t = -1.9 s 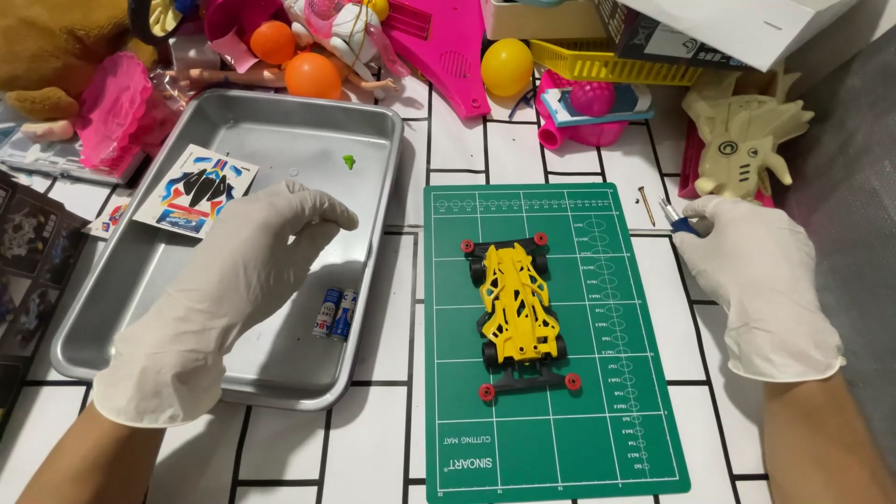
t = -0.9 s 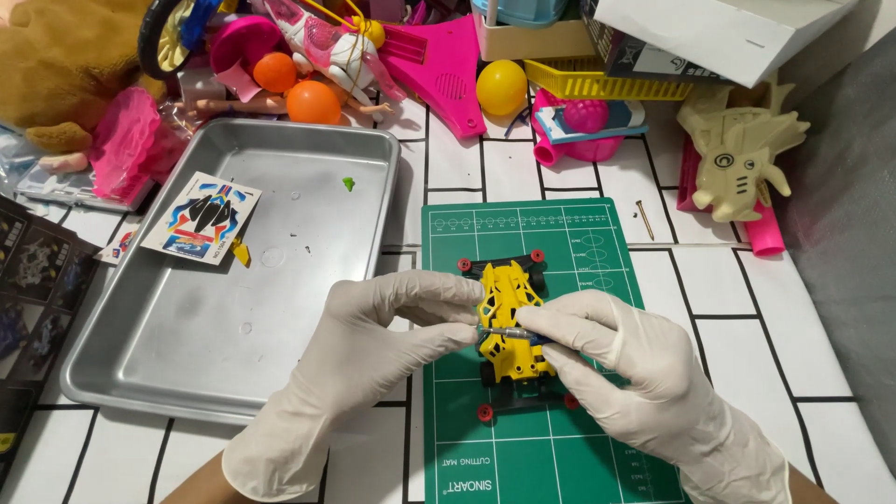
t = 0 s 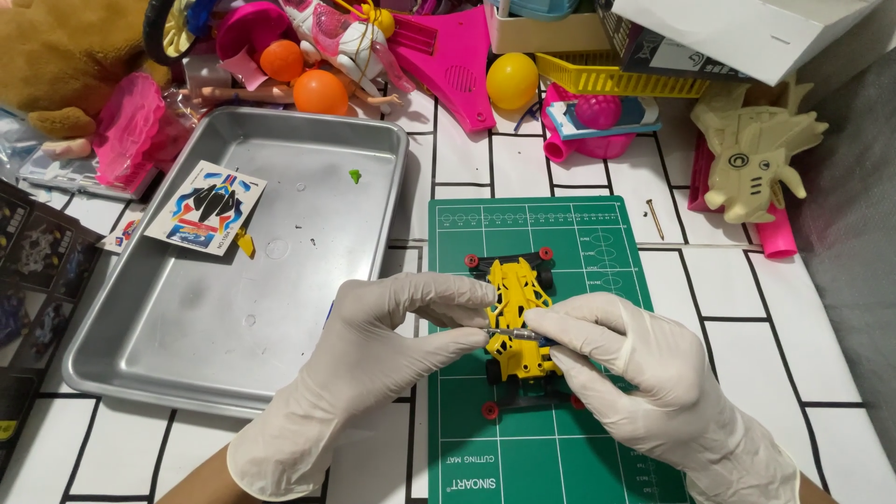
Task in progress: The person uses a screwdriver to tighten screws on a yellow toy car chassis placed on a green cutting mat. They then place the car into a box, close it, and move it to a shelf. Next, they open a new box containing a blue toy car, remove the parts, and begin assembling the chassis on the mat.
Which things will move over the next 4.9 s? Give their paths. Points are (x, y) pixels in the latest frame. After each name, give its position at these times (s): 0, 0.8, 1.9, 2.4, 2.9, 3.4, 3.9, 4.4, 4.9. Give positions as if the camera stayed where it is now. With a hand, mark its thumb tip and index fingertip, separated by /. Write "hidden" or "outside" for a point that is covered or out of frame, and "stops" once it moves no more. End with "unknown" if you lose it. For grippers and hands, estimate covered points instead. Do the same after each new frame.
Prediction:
blue-handled screwdriver: (535, 336) (553, 343) (516, 403) (508, 404) (498, 409) (496, 410) hidden hidden hidden
left hand: (483, 343)/(483, 296) (490, 337)/(489, 304) (485, 424)/(515, 392) (475, 418)/(481, 401) (478, 428)/(490, 412) (481, 415)/(490, 416) stops
right hand: (562, 350)/(536, 314) (560, 355)/(528, 321) (527, 410)/(510, 368) (523, 411)/(502, 374) (516, 411)/(490, 381) (511, 422)/(488, 380) (513, 424)/(482, 393) (519, 435)/(484, 408) (510, 437)/(480, 411)

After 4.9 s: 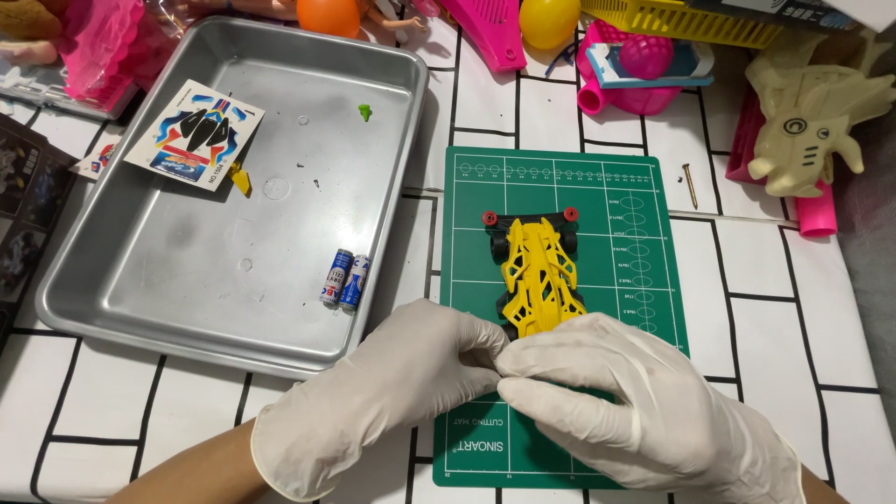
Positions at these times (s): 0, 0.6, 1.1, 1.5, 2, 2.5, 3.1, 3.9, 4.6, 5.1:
blue-handled screwdriver: hidden hidden hidden (524, 393) hidden hidden (576, 362) (646, 279) (640, 297) (619, 330)
left hand: (500, 379)/(504, 384) (496, 379)/(506, 386) (491, 378)/(503, 385) (503, 380)/(512, 382) (498, 377)/(506, 386) (496, 377)/(505, 386) (497, 373)/(510, 369) (310, 186)/(314, 187) (461, 280)/(467, 266) (506, 344)/(513, 317)
right hand: (533, 408)/(505, 381) (538, 412)/(509, 386) (541, 419)/(511, 389) (529, 421)/(496, 400) (530, 427)/(502, 387) (528, 414)/(498, 390) (571, 374)/(589, 304) (653, 283)/(687, 213) (648, 309)/(683, 233) (633, 345)/(661, 285)

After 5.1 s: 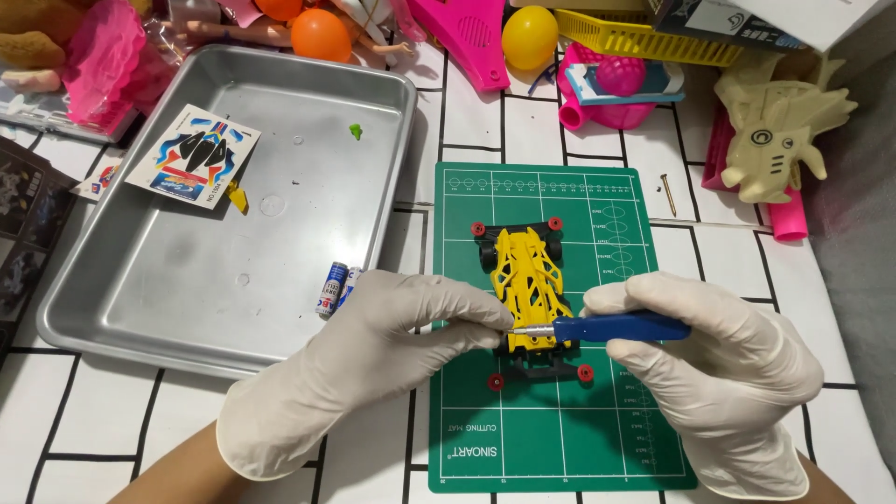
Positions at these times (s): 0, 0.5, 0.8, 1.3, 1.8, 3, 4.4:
blue-handled screwdriver: (599, 329) (593, 332) (586, 349) (590, 341) (630, 316) (630, 362) (631, 374)
left hand: (494, 346)/(499, 320) (490, 348)/(494, 325) (493, 352)/(492, 322) (503, 342)/(502, 316) (503, 329)/(513, 290) (582, 393)/(582, 352) (593, 393)/(591, 374)
right hand: (612, 343)/(636, 286) (602, 342)/(627, 287) (592, 357)/(599, 306) (588, 355)/(602, 297) (633, 334)/(672, 247) (639, 370)/(626, 332) (643, 379)/(635, 345)

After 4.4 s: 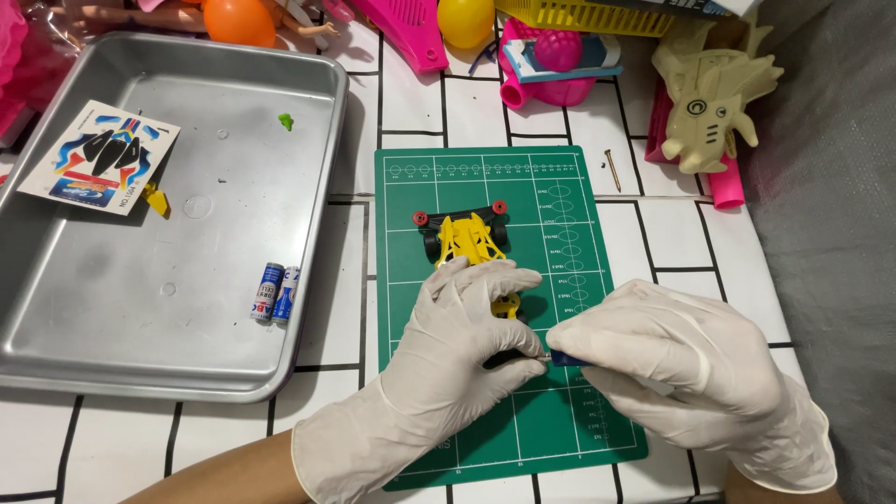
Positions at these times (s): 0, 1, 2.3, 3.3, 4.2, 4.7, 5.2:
left hand: (543, 376)/(539, 358) (540, 386)/(540, 336) (541, 375)/(536, 358) stops
right hand: (579, 362)/(566, 329) (576, 356)/(561, 335) (592, 374)/(543, 345) (575, 377)/(543, 347) (565, 383)/(545, 346) (573, 364)/(546, 346) (563, 381)/(544, 343)

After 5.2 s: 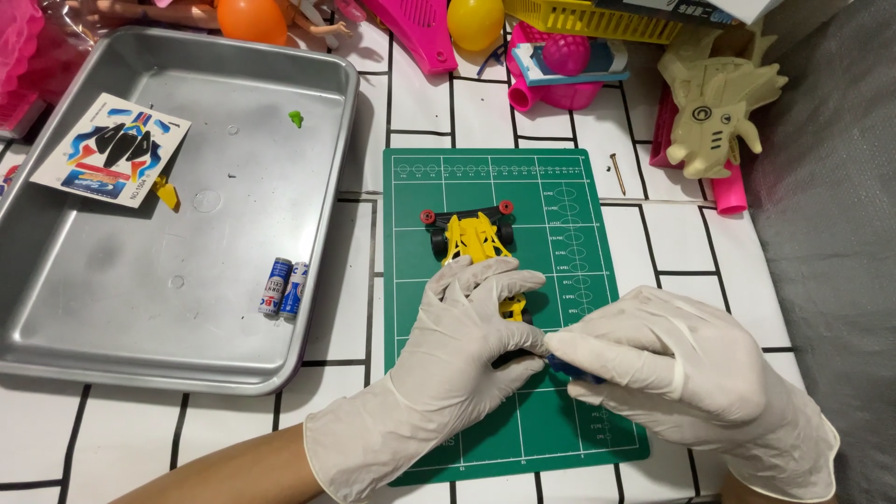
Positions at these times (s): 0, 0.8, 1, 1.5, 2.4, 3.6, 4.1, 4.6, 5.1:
blue-handled screwdriver: (568, 368) (652, 254) (649, 253) (642, 243) (556, 304) (523, 307) (520, 296) (531, 292) (556, 296)
left hand: (544, 367)/(544, 354) (233, 172)/(240, 152) (228, 180)/(244, 178) (321, 206)/(345, 186) (454, 272)/(466, 274) (446, 270)/(461, 271) (439, 272)/(454, 265) (463, 284)/(457, 255) (463, 284)/(466, 270)
right hand: (569, 379)/(553, 341) (673, 247)/(684, 210) (664, 247)/(675, 210) (663, 230)/(666, 199) (564, 326)/(573, 306) (529, 335)/(538, 309) (524, 317)/(544, 294) (538, 311)/(557, 288) (554, 317)/(597, 255)

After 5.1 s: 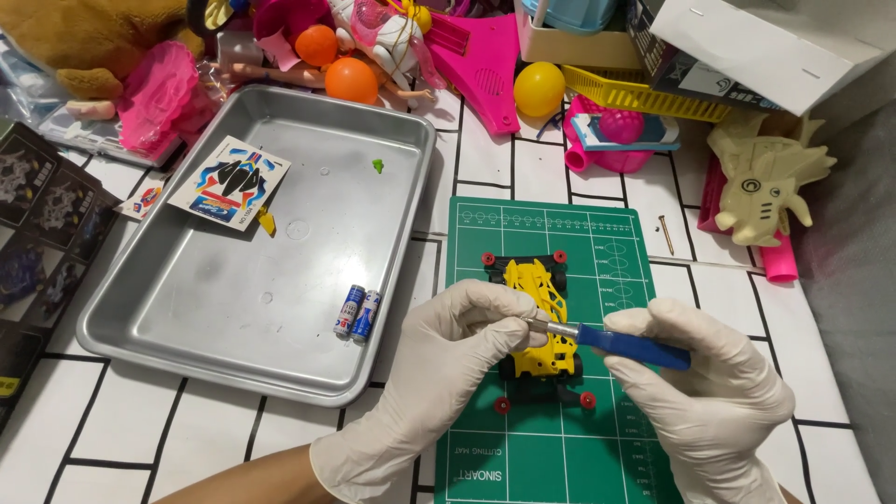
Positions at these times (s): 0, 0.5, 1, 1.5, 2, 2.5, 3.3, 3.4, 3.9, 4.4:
blue-handled screwdriver: (610, 342) (626, 330) (657, 282) (615, 226) (606, 231) (601, 232) (593, 232) (591, 232) (591, 237) (595, 247)
tiny screw: hidden hidden (566, 290) (572, 250) (563, 255) (561, 257) (560, 260) stops
left hand: (529, 321)/(531, 309) (547, 340)/(548, 321) (532, 326)/(541, 290) (563, 383)/(554, 312) (565, 390)/(552, 315) (565, 394)/(552, 315) (566, 396)/(552, 318) stops
right hand: (608, 361)/(652, 306) (624, 344)/(680, 303) (664, 291)/(710, 244) (615, 231)/(637, 179) (605, 237)/(626, 187) (597, 241)/(614, 195) (604, 233)/(603, 192) (603, 230)/(607, 189) (601, 239)/(601, 200) (601, 254)/(604, 210)

